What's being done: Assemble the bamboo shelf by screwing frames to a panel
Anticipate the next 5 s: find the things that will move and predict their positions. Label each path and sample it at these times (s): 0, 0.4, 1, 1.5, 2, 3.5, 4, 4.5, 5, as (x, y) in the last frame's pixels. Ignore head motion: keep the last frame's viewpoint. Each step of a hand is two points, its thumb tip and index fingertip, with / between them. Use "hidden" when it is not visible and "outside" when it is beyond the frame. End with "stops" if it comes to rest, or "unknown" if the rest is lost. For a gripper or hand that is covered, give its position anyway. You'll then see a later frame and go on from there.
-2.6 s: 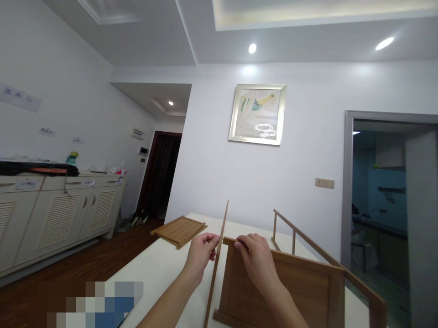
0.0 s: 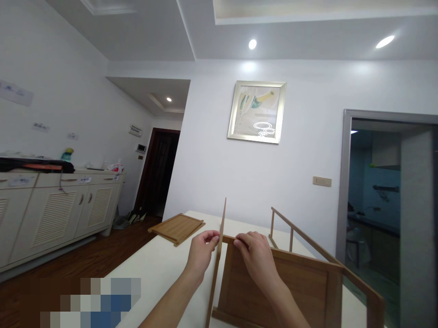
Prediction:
left hand: (222, 235)/(220, 234) (219, 230)/(220, 241) (217, 230)/(217, 239) (220, 236)/(219, 233) (220, 232)/(220, 239) (213, 265)/(213, 263) (216, 296)/(215, 294) outside outside
right hand: (239, 238)/(236, 242) (239, 238)/(236, 243) (239, 238)/(236, 243) (238, 239)/(235, 243) (238, 238)/(235, 243) (262, 287)/(254, 287) outside outside outside

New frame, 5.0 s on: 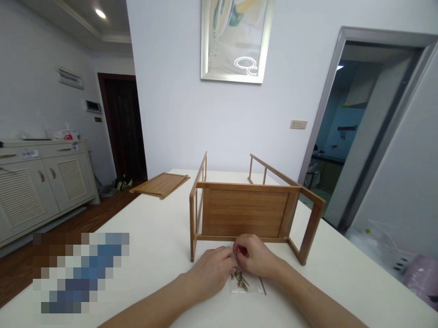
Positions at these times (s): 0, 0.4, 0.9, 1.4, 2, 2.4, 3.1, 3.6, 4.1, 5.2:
small brass screw: hidden hidden hidden hidden (235, 275) (213, 253) (187, 227) (192, 226) (193, 227) (193, 230)
left hand: (233, 265)/(233, 271) (234, 269)/(233, 271) (234, 269)/(233, 271) (232, 263)/(233, 266) (227, 273)/(231, 275) (182, 244)/(187, 243) (189, 226)/(191, 227) (195, 230)/(198, 224) (197, 234)/(200, 226) (199, 236)/(201, 230)
right hand: (242, 254)/(235, 256) (241, 252)/(234, 255) (240, 251)/(234, 254) (239, 245)/(235, 247) (238, 243)/(234, 246) (237, 239)/(234, 243) (222, 238)/(218, 238) (214, 236)/(201, 224) (212, 234)/(201, 223) (211, 238)/(202, 226)

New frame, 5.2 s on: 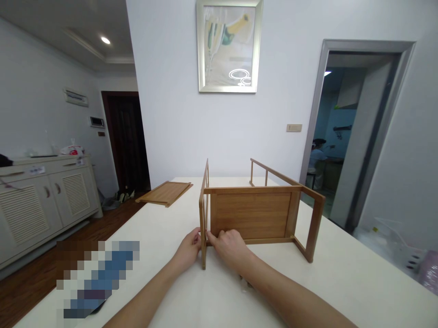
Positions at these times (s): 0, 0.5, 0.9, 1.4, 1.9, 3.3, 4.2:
right hand: (219, 241)/(209, 229) (219, 241)/(210, 232) (217, 241)/(210, 234) (218, 240)/(212, 235) (220, 238)/(212, 235) (218, 242)/(213, 240) (252, 242)/(253, 239)

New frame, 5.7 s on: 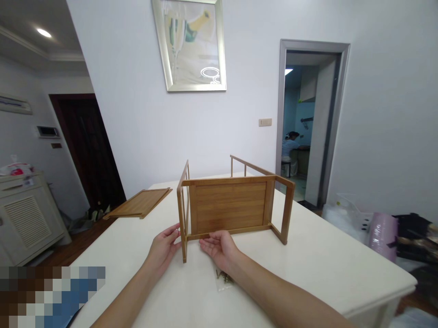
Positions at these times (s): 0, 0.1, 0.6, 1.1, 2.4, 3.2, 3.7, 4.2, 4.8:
bamboo shelf panel: (230, 207) (230, 206) (236, 205) (239, 203) (238, 204) (237, 205) stops
left hand: (180, 231)/(181, 224) (181, 231)/(182, 224) (183, 229)/(185, 224) (183, 230)/(184, 225) (180, 235)/(182, 232) (186, 243)/(183, 243) (185, 238)/(184, 243) (183, 239)/(180, 241) (184, 243)/(182, 242)
right hand: (211, 235)/(211, 233) (211, 235)/(210, 233) (211, 228)/(208, 229) (206, 230)/(204, 230) (204, 230)/(197, 233) (203, 230)/(197, 233) (204, 229)/(197, 232) (207, 227)/(199, 233) (211, 228)/(199, 237)

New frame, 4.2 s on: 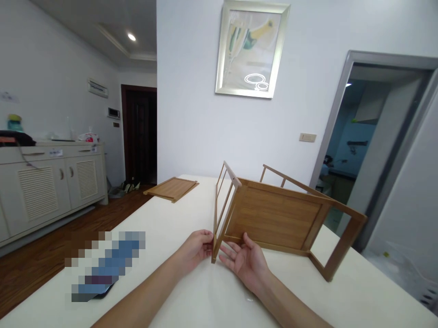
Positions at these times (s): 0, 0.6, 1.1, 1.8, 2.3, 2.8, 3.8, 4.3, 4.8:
bamboo ladder-style side frame: (316, 211) (318, 214) (317, 213) (318, 213) (319, 213) (319, 213) (308, 208) (293, 203) (298, 203)
left hand: (216, 236)/(213, 237) (216, 240)/(214, 238) (216, 240)/(215, 235) (218, 240)/(217, 229) stops

